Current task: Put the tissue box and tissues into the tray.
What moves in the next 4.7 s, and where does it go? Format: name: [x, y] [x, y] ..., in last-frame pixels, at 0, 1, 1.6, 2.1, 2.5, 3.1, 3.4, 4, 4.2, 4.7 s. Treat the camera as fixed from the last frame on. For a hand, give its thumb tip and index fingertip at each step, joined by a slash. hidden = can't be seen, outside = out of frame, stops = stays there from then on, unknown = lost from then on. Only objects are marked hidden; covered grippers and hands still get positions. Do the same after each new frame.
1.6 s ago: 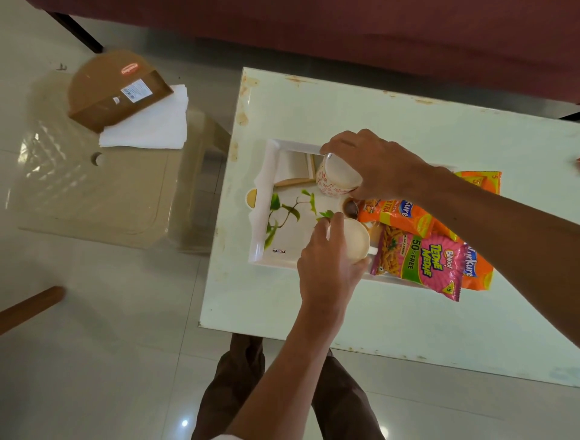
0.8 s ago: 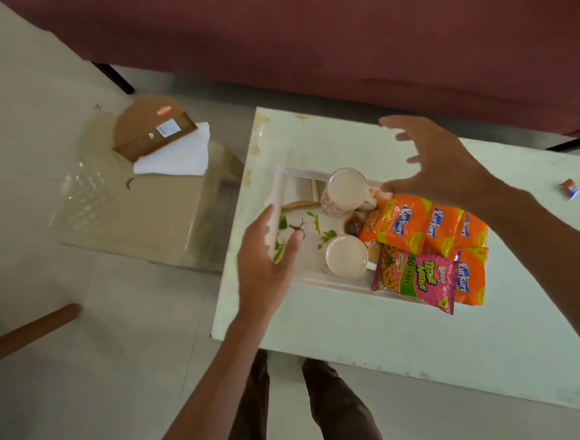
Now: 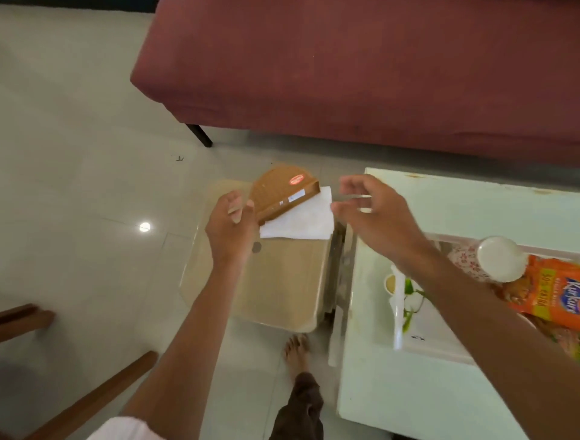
brown tissue holder: [283, 191] [311, 209] [417, 266] [443, 307] [435, 304] [420, 313] stops
white tissues: [304, 220] [304, 220] [304, 220] [304, 220] [304, 220] [304, 220] [304, 220] [294, 216] [293, 216] [343, 235]
left hand: [247, 203]/[241, 191] [316, 225]/[314, 216] [389, 254]/[403, 245] [422, 278]/[441, 283] [418, 278]/[445, 287] [350, 257]/[359, 257] [267, 226]/[275, 224] [249, 221]/[257, 220] [254, 226]/[260, 226] [289, 233]/[308, 238]
right hand: [332, 201]/[339, 180] [310, 181]/[318, 184] [449, 266]/[439, 245] [461, 335]/[459, 286] [453, 328]/[446, 287] [427, 276]/[437, 241] [333, 216]/[345, 206] [308, 220]/[328, 212] [309, 222]/[317, 214] [364, 247]/[360, 227]

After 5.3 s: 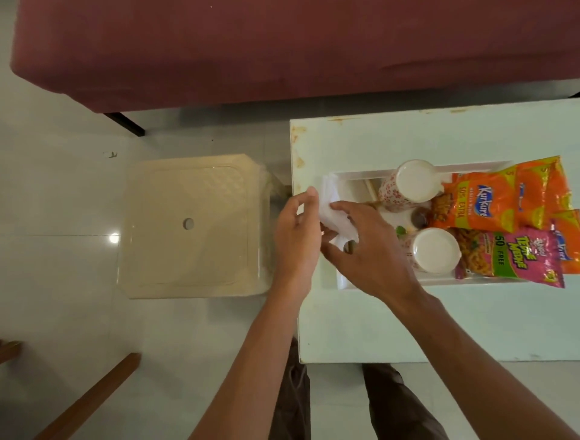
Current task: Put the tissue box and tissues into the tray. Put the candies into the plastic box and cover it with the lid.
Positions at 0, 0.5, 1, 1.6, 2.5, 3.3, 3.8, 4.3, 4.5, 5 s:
white mug with red flowers: [411, 185] [411, 185] [411, 185] [411, 185] [411, 185] [400, 185] [403, 185] [440, 166] [482, 160] [565, 169]
white mug with red flowers: [431, 251] [431, 251] [431, 251] [431, 251] [431, 251] [410, 252] [414, 253] [447, 242] [489, 240] [569, 246]
brown tissue holder: [358, 251] [358, 251] [358, 251] [358, 251] [358, 251] [363, 241] [365, 240] [392, 227] [431, 223] [519, 231]
white tissues: [336, 217] [388, 223] [378, 236] [365, 230] [356, 229] [355, 232] [355, 230] [382, 213] [421, 210] [504, 218]
white serving tray: [430, 225] [430, 225] [430, 225] [430, 225] [430, 225] [424, 228] [426, 226] [460, 217] [501, 216] [579, 221]
left hand: [310, 189]/[320, 195] [382, 221]/[412, 191] [376, 210]/[388, 204] [353, 207]/[378, 205] [323, 241]/[318, 227] [328, 223]/[324, 221] [329, 224]/[323, 218] [349, 206]/[344, 198] [388, 202]/[381, 195] [470, 212]/[456, 205]
right hand: [321, 243]/[333, 203] [387, 228]/[393, 201] [383, 247]/[392, 242] [371, 250]/[376, 251] outside [545, 218]/[525, 220] [534, 218]/[522, 218] outside/[568, 211] outside outside

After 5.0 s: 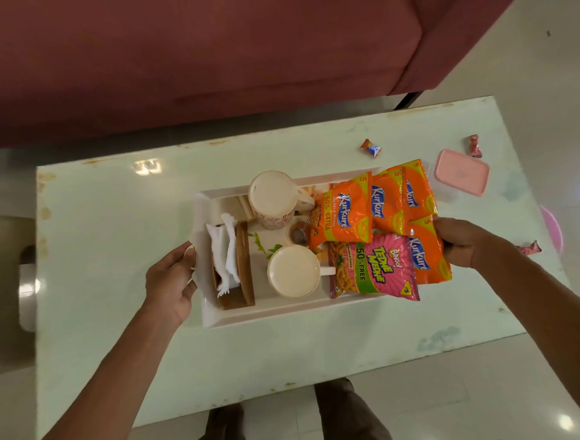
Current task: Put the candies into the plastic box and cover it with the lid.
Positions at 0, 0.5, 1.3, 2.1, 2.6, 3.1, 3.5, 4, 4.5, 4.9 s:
white mug with red flowers: [273, 198] [279, 209] stops
brown tissue holder: [236, 265] [249, 267] stops
white tissues: [223, 253] [233, 260] [239, 257] stops
clear plastic box: [453, 180] [453, 180] [453, 180] [453, 180] [453, 180] [457, 185] [495, 205] [466, 211] [461, 239] [475, 244]
pink lid: [462, 172] [462, 172] [462, 172] [462, 172] [462, 172] [462, 176] [521, 199] [566, 183] [479, 203] [477, 205]
left hand: [195, 251]/[194, 243] [209, 257]/[206, 248] [187, 259]/[184, 244] [438, 249]/[423, 206] [501, 208]/[480, 186] [499, 219]/[484, 207] [519, 198]/[485, 189] [482, 202]/[471, 202] [459, 200]/[470, 204] [490, 197]/[465, 207]
right hand: [411, 219]/[401, 224] [406, 222]/[397, 227] [460, 215]/[448, 213] [447, 223]/[450, 194] [487, 206]/[474, 166] [480, 208]/[477, 182] [550, 231]/[537, 184] outside/[566, 181] [473, 227]/[489, 200] [488, 150]/[499, 139]

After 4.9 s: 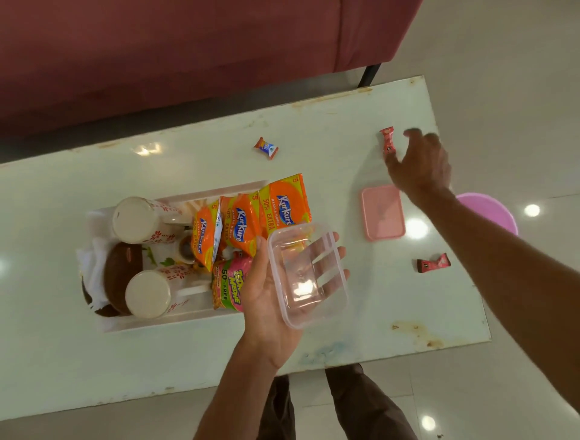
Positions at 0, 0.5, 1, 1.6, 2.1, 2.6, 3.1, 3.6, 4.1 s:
clear plastic box: [308, 274] [293, 278] [295, 288] [284, 316] [319, 329] [328, 310] [308, 319] [247, 296] [179, 257]
red wrapped candy: [388, 142] [377, 140] [293, 279] [273, 299] [310, 311] [319, 297] [301, 300] [228, 277] [157, 241]
red wrapped candy: [433, 263] [433, 263] [433, 263] [433, 263] [431, 265] [404, 269] [311, 322] [242, 298] [175, 262]
left hand: [278, 234]/[311, 229] [251, 252]/[292, 240] [250, 259]/[292, 246] [242, 289]/[293, 279] [288, 300]/[322, 287] [297, 286]/[325, 274] [279, 293]/[308, 286] [186, 272]/[242, 256] [117, 237]/[178, 221]
right hand: [391, 149]/[409, 134] [380, 137]/[377, 130] [300, 290]/[291, 270] [406, 261]/[402, 246] [431, 284]/[432, 261] [401, 289]/[408, 256] [314, 350]/[309, 328] [268, 162]/[272, 157] [249, 154]/[264, 132]

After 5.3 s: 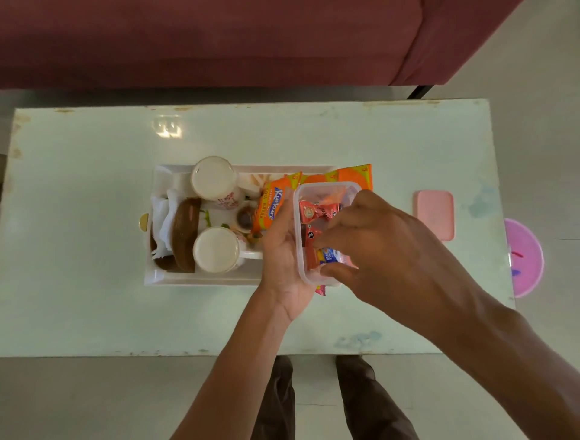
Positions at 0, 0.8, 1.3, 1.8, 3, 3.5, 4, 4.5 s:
clear plastic box: [324, 231] [393, 259] [385, 255] [397, 253] [426, 278] [431, 251] [450, 251] [459, 241]
pink lid: [435, 214] [434, 213] [447, 202] [423, 249] [421, 273] [426, 246] [446, 247] [456, 237]
red wrapped candy: [320, 210] [385, 240] [377, 237] hidden hidden hidden hidden hidden
red wrapped candy: [313, 235] [391, 261] [382, 257] hidden hidden hidden hidden hidden
blue and orange wrapped candy: [327, 257] [395, 283] [388, 278] hidden hidden hidden hidden hidden
left hand: [293, 202]/[334, 206] [363, 224]/[390, 219] [353, 223]/[384, 218] [365, 219]/[377, 215] [400, 239]/[400, 246] [409, 260]/[385, 223] [446, 280]/[406, 224] [441, 255]/[418, 244]
right hand: [333, 272]/[331, 258] [423, 216]/[457, 197] [433, 206]/[468, 191] [405, 279]/[452, 212] [477, 247]/[440, 243] [483, 233]/[446, 229] [477, 232]/[452, 231] [467, 227]/[463, 202]

